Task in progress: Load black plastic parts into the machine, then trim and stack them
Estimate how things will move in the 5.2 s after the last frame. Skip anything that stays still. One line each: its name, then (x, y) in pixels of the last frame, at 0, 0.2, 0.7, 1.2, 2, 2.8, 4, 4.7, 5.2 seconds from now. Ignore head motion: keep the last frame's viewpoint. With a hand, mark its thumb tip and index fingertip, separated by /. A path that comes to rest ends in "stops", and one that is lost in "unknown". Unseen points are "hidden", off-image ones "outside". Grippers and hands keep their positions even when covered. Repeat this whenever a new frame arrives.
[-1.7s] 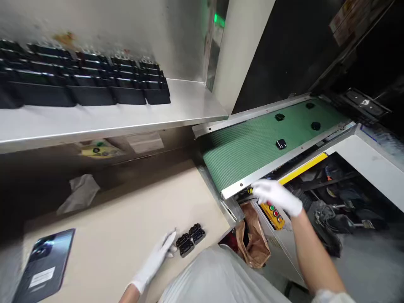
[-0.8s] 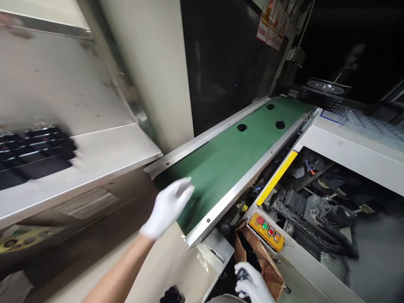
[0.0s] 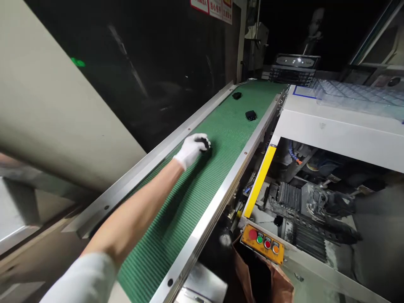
black plastic part: (247, 297) (253, 277) hidden hidden hidden hidden hidden hidden hidden
black plastic part: (205, 144) (167, 249) hidden hidden hidden hidden hidden hidden hidden
left hand: (205, 150)/(207, 139) (179, 250)/(181, 219) unknown

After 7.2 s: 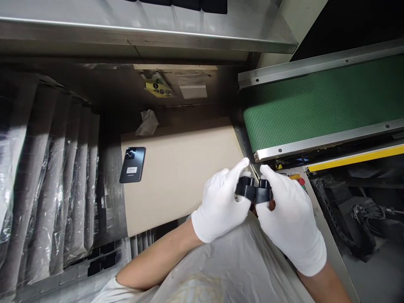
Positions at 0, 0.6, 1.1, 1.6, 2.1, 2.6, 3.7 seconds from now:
black plastic part: (263, 192) (253, 193) (259, 194) (257, 207) (257, 213) (257, 204) (225, 162)
black plastic part: (246, 189) (227, 191) (227, 196) (223, 204) (222, 208) (223, 200) (207, 166)
left hand: (240, 189)/(249, 161) (233, 190)/(235, 194) (241, 212)/(244, 193) (238, 218)/(242, 200) (238, 221)/(243, 204) (237, 218)/(242, 197) (210, 169)/(210, 158)
right hand: (268, 195)/(260, 168) (255, 189)/(252, 194) (250, 197)/(249, 197) (242, 213)/(243, 199) (242, 215)/(243, 201) (244, 210)/(243, 199) (222, 166)/(221, 157)

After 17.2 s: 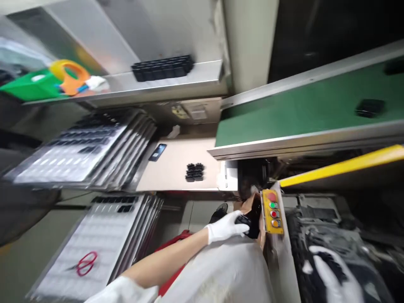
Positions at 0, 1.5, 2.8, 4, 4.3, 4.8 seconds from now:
black plastic part: (190, 178) (172, 172) outside hidden hidden outside
black plastic part: (199, 178) (189, 176) outside hidden hidden outside
black plastic part: (243, 221) (163, 174) hidden hidden hidden hidden
black plastic part: (331, 264) (176, 175) stops
left hand: (251, 229)/(247, 225) (186, 185)/(190, 180) outside outside outside outside
right hand: (315, 255)/(314, 250) (196, 183)/(199, 178) outside outside outside outside

